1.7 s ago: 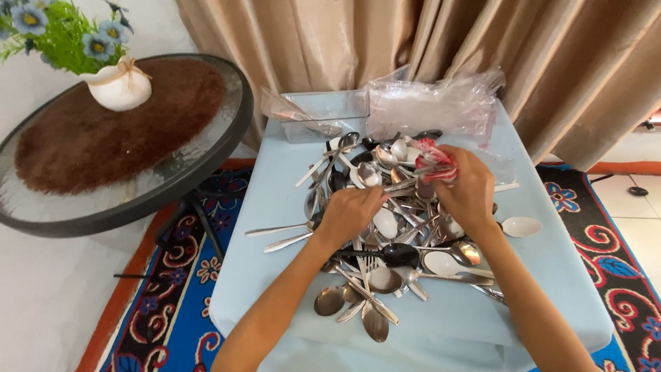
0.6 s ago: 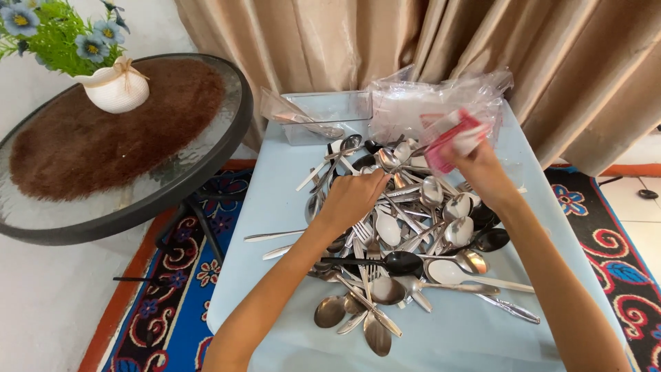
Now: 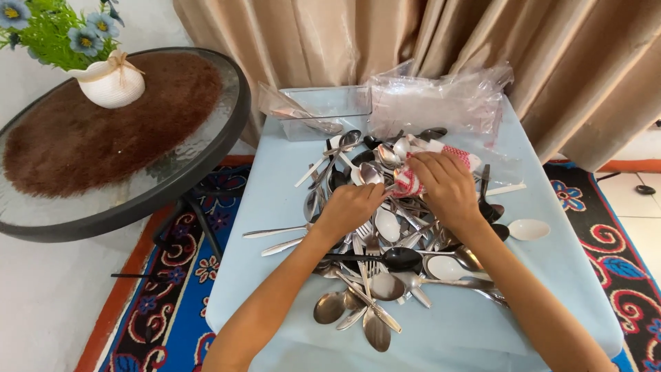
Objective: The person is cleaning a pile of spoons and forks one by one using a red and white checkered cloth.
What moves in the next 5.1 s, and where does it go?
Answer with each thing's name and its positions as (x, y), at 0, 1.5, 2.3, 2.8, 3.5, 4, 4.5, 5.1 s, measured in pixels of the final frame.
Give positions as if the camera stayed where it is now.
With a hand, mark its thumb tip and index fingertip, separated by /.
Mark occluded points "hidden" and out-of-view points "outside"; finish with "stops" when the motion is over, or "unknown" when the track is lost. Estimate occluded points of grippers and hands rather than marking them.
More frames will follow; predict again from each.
red and white checkered cloth: (429, 167) (430, 175) (445, 172) (426, 175) (399, 194) (399, 208) (398, 206) (387, 180)
steel spoon: (389, 189) (396, 191) (403, 186) (398, 192) (409, 156) (420, 168) (438, 158) (403, 162)
left hand: (384, 191)/(372, 198) (390, 195)/(381, 196) (388, 193)/(380, 204) (393, 193)/(388, 218) (398, 198)/(398, 181) (395, 207)/(401, 196) (395, 201)/(400, 186) (386, 193)/(383, 170)
right hand: (423, 168)/(410, 161) (421, 169)/(417, 164) (426, 177)/(431, 159) (414, 166)/(417, 155) (394, 181)/(403, 160) (420, 162)/(401, 162) (417, 166)/(396, 173) (407, 184)/(408, 197)

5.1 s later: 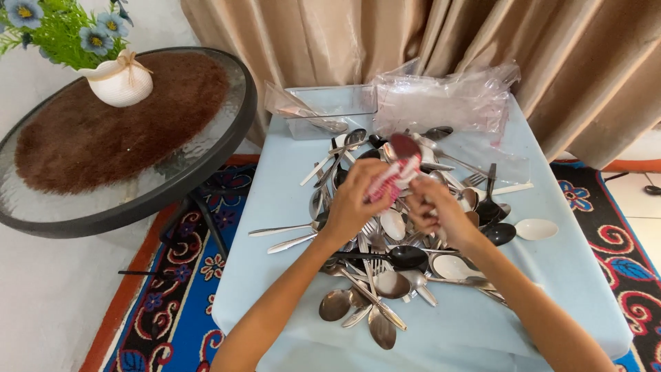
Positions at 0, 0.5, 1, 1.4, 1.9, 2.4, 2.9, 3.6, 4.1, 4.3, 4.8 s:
red and white checkered cloth: (393, 178) (384, 168) (382, 168) (367, 176) (352, 167) (392, 176) (355, 168) (373, 161) (364, 166) (370, 177) (401, 180)
steel spoon: (409, 160) (407, 186) (404, 188) (416, 165) (393, 180) (408, 185) (407, 170) (418, 165) (403, 170) (406, 166) (432, 139)
left hand: (391, 191)/(389, 167) (375, 180)/(379, 164) (372, 178)/(374, 160) (370, 170)/(358, 143) (353, 161)/(352, 143) (388, 191)/(395, 174) (352, 164)/(349, 145) (367, 171)/(371, 157) (365, 166)/(361, 155) (368, 167)/(365, 151) (388, 191)/(383, 176)
right hand: (413, 182)/(414, 195) (398, 209)/(405, 206) (400, 208)/(405, 208) (421, 174)/(430, 186) (404, 192)/(405, 207) (406, 193)/(406, 201) (421, 175)/(424, 182) (425, 175)/(424, 177) (412, 186)/(408, 186) (395, 200)/(413, 191) (422, 168)/(412, 170)

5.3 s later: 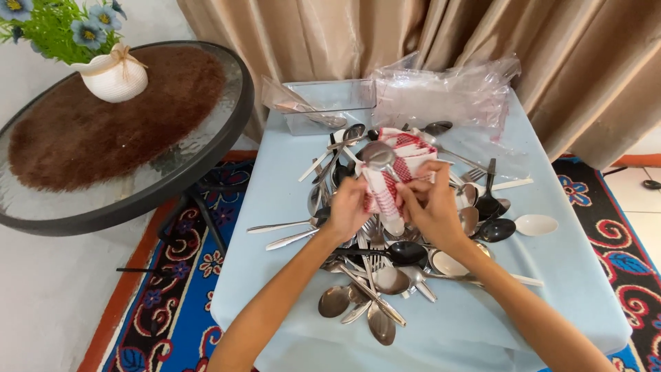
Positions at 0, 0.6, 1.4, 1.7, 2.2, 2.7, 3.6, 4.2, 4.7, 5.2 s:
red and white checkered cloth: (399, 174) (386, 181) (399, 204) (396, 202) (401, 211) (403, 209) (437, 166) (430, 181) (442, 171) (427, 180)
steel spoon: (388, 167) (377, 165) (383, 180) (388, 176) (370, 162) (365, 161) (414, 190) (398, 187) (406, 184) (398, 191)
left hand: (366, 180)/(385, 159) (390, 185)/(381, 175) (395, 203)/(395, 187) (375, 192)/(406, 165) (347, 151)/(356, 147) (380, 174)/(393, 173) (409, 207)/(403, 207) (392, 190)/(382, 191) (395, 190)/(382, 193) (398, 192)/(390, 193)
right hand: (400, 187)/(417, 173) (390, 202)/(404, 188) (394, 209)/(388, 191) (390, 202)/(391, 208) (399, 202)/(405, 216) (400, 202)/(399, 214) (417, 179)/(427, 157) (437, 168)/(437, 176) (445, 158)/(448, 161) (426, 169)/(422, 175)

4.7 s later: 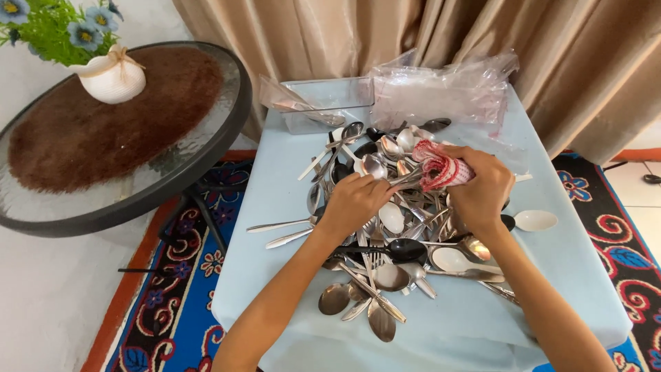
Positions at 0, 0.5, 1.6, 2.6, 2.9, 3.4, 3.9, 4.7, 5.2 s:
red and white checkered cloth: (441, 167) (425, 176) (472, 159) (440, 167) (454, 163) (422, 182) (472, 157) (420, 187) (407, 196)
steel spoon: (405, 181) (397, 187) (412, 180) (410, 192) (405, 181) (390, 185) (411, 179) (428, 162) (415, 160)
left hand: (394, 187)/(381, 190) (397, 189)/(389, 189) (405, 197)/(393, 220) (404, 200)/(395, 223) (400, 195)/(389, 209) (392, 197)/(388, 194) (399, 201)/(394, 225) (423, 213)/(398, 176) (405, 199)/(405, 186)
right hand: (443, 154)/(447, 157) (425, 165)/(421, 171) (444, 154)/(461, 147) (416, 171)/(437, 144) (435, 164)/(453, 147) (417, 174)/(415, 175) (433, 169)/(457, 142) (411, 175)/(412, 155) (425, 163)/(423, 159)

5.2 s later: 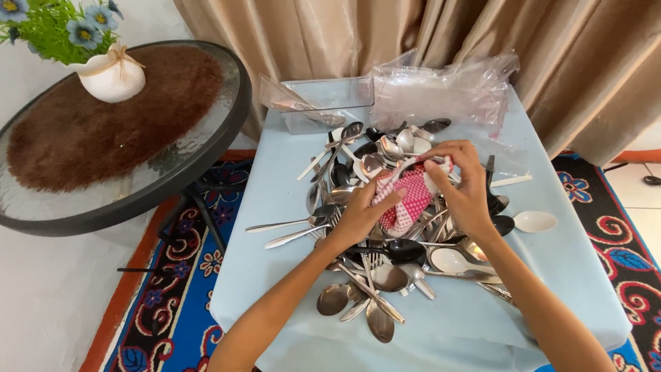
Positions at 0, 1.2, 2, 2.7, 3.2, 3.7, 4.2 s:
red and white checkered cloth: (408, 196) (415, 198) (396, 161) (398, 170) (392, 159) (365, 160) (392, 165)
steel spoon: (415, 160) (457, 148) (410, 166) (413, 180) (410, 165) (410, 164) (417, 165)
left hand: (406, 199)/(405, 186) (401, 203)/(401, 186) (385, 184)/(398, 158) (388, 185)/(402, 171) (381, 180)/(397, 167) (361, 167)/(366, 147) (380, 185)/(390, 169)
right hand: (426, 163)/(424, 159) (463, 142)/(421, 153) (404, 182)/(399, 197) (406, 189)/(395, 193) (411, 176)/(411, 188) (417, 173)/(416, 193) (418, 171)/(423, 178)

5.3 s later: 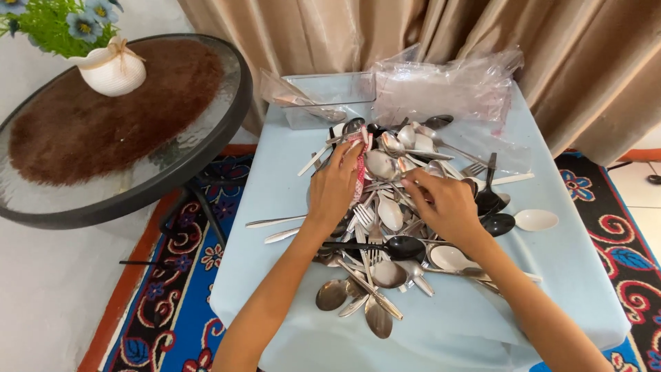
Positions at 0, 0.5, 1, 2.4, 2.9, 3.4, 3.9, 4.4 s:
red and white checkered cloth: (358, 160) (390, 171) (387, 160) (393, 169) (372, 169) (390, 171) (406, 163) (411, 162)
steel spoon: (393, 176) (408, 176) (431, 143) (409, 193) (406, 164) (438, 153) (396, 178) (406, 171)
left hand: (353, 168)/(362, 147) (380, 184)/(391, 165) (374, 180)/(388, 161) (381, 182)/(402, 172) (376, 166)/(364, 145) (382, 181)/(372, 155) (395, 188)/(380, 156) (379, 176)/(389, 154)
right hand: (408, 185)/(409, 186) (416, 180)/(422, 184) (436, 158)/(431, 176) (394, 216)/(399, 199) (413, 181)/(409, 191) (414, 179)/(436, 180) (401, 187)/(405, 217) (411, 176)/(408, 207)

